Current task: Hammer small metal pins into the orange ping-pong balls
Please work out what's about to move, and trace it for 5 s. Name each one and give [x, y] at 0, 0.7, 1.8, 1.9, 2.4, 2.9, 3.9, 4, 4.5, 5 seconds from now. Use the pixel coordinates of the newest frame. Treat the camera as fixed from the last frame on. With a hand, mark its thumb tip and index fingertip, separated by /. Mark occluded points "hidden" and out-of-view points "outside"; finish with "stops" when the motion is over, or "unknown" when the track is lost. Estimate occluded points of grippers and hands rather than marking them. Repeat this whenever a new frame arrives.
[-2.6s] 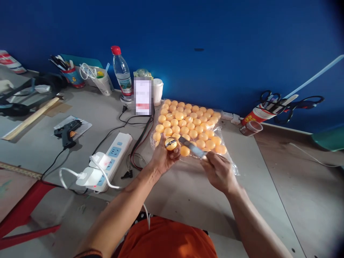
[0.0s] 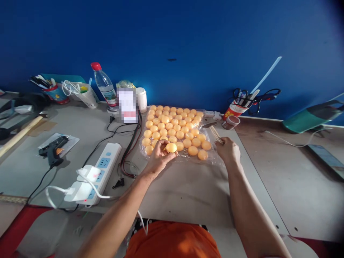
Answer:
small hammer with wooden handle: [220, 140] [223, 132] [195, 151] [189, 151] [195, 146] [194, 149] [220, 143] [219, 143] [220, 151] [220, 151]
orange ping-pong ball with black logo: [171, 148] [167, 146] [164, 143] [164, 143] [166, 145] [165, 146] [162, 145] [162, 146] [163, 148] [173, 157]
left hand: [177, 154]/[169, 144] [173, 153]/[169, 139] [170, 145]/[169, 139] [170, 145]/[169, 141] [172, 150]/[168, 136] [173, 150]/[170, 139] [167, 148]/[165, 141] [166, 145]/[165, 141] [160, 137]/[165, 142] [171, 142]/[178, 156]
right hand: [217, 142]/[218, 141] [221, 137]/[219, 137] [193, 153]/[191, 155] [191, 154]/[191, 156] [196, 150]/[200, 158] [194, 152]/[200, 162] [215, 143]/[217, 143] [215, 144]/[216, 144] [210, 138]/[206, 136] [175, 160]/[170, 154]

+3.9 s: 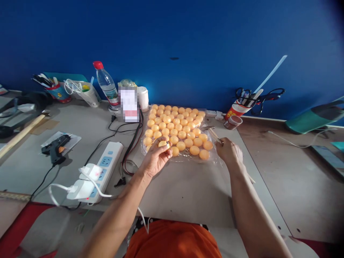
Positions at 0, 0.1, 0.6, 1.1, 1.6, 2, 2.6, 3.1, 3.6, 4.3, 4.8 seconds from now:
small hammer with wooden handle: [221, 143] [221, 143] [224, 152] stops
orange ping-pong ball with black logo: [163, 145] [164, 146] [165, 147] [174, 156] [174, 156] [175, 156] [175, 156] [178, 152] [177, 153] [177, 153] [180, 154]
left hand: [169, 147]/[166, 141] [167, 144]/[166, 141] [161, 136]/[166, 141] [172, 141]/[179, 156] [170, 142]/[177, 155] [170, 143]/[178, 154] [172, 144]/[178, 155] [175, 145]/[180, 151] [175, 147]/[179, 151] [178, 153]/[181, 143] [181, 154]/[183, 142]
right hand: [217, 142]/[218, 143] [216, 144]/[218, 144] [212, 138]/[208, 136] [176, 160]/[171, 153] [174, 159]/[170, 152] [173, 159]/[169, 149] [175, 157]/[169, 150] [178, 157]/[177, 142] [180, 153]/[174, 143] [177, 157]/[175, 145] [179, 156]/[176, 153]

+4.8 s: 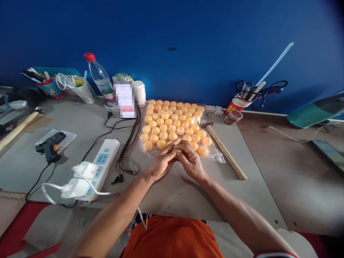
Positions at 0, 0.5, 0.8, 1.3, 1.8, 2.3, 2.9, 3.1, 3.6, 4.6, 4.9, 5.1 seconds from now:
orange ping-pong ball with black logo: [177, 150] [174, 152] [169, 151] [166, 155] [170, 161] [169, 158] [174, 153] [177, 154] [178, 154] [176, 148] [179, 153] [179, 152]
left hand: [178, 151]/[181, 138] [178, 151]/[178, 148] [173, 147]/[170, 148] [172, 149]/[170, 151] [178, 160]/[184, 159] [177, 152]/[180, 145] [177, 160]/[181, 145] [181, 159]/[182, 148] [183, 161]/[182, 149] [181, 153]/[178, 144] [180, 159]/[181, 147] [178, 158]/[180, 147]
right hand: [176, 152]/[174, 150] [197, 141]/[196, 137] [201, 143]/[198, 143] [189, 155]/[184, 156] [189, 149]/[186, 150] [186, 151]/[183, 151] [185, 152]/[183, 153] [185, 153]/[182, 153] [185, 150]/[182, 153] [190, 147]/[189, 146] [189, 148]/[189, 148] [186, 150]/[187, 150]

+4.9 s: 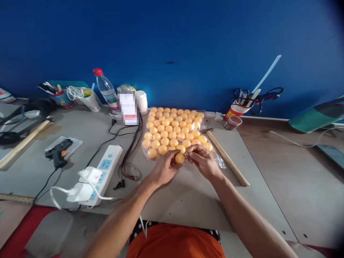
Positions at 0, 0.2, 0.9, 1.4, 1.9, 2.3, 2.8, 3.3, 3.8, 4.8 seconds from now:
left hand: [181, 164]/[181, 152] [179, 164]/[181, 153] [179, 164]/[181, 153] [180, 157]/[177, 148] stops
right hand: [189, 153]/[189, 154] [186, 155]/[187, 156] [185, 156]/[186, 156] [185, 156]/[186, 157] [183, 157]/[184, 158] [184, 157]/[185, 157] [186, 153]/[187, 153] [184, 155]/[186, 157] [183, 157]/[184, 158] [182, 157]/[185, 159]

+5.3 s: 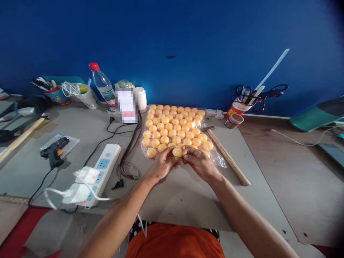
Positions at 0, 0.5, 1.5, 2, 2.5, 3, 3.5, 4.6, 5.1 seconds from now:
orange ping-pong ball with black logo: [177, 152] [177, 152] [177, 152] [177, 153] [177, 153] [178, 151] [178, 152] [173, 148] [170, 148]
left hand: [182, 156]/[180, 149] [181, 156]/[180, 150] [181, 156]/[180, 149] [181, 157]/[180, 148] [183, 159]/[180, 149] [181, 155]/[182, 149] [183, 156]/[185, 150] [176, 151]/[175, 140] [174, 149]/[174, 143]
right hand: [183, 156]/[184, 158] [183, 157]/[184, 158] [182, 156]/[184, 158] [181, 156]/[182, 158] [181, 156]/[183, 156] [185, 152]/[186, 150] [182, 152]/[181, 148] [188, 154]/[181, 153] [192, 157]/[189, 160]

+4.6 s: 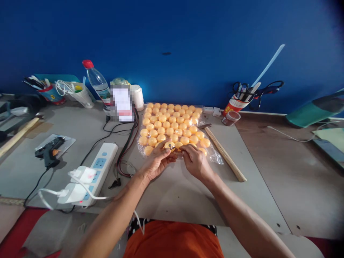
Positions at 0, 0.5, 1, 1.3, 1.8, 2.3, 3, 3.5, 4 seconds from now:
left hand: [173, 149]/[172, 138] [171, 146]/[171, 141] [174, 148]/[173, 145] [174, 149]/[173, 144] [178, 155]/[176, 144] stops
right hand: [185, 152]/[178, 151] [189, 154]/[186, 158] [185, 154]/[182, 155] [184, 153]/[183, 156] [184, 148]/[183, 150] [185, 149]/[184, 147] [179, 154]/[182, 155] stops

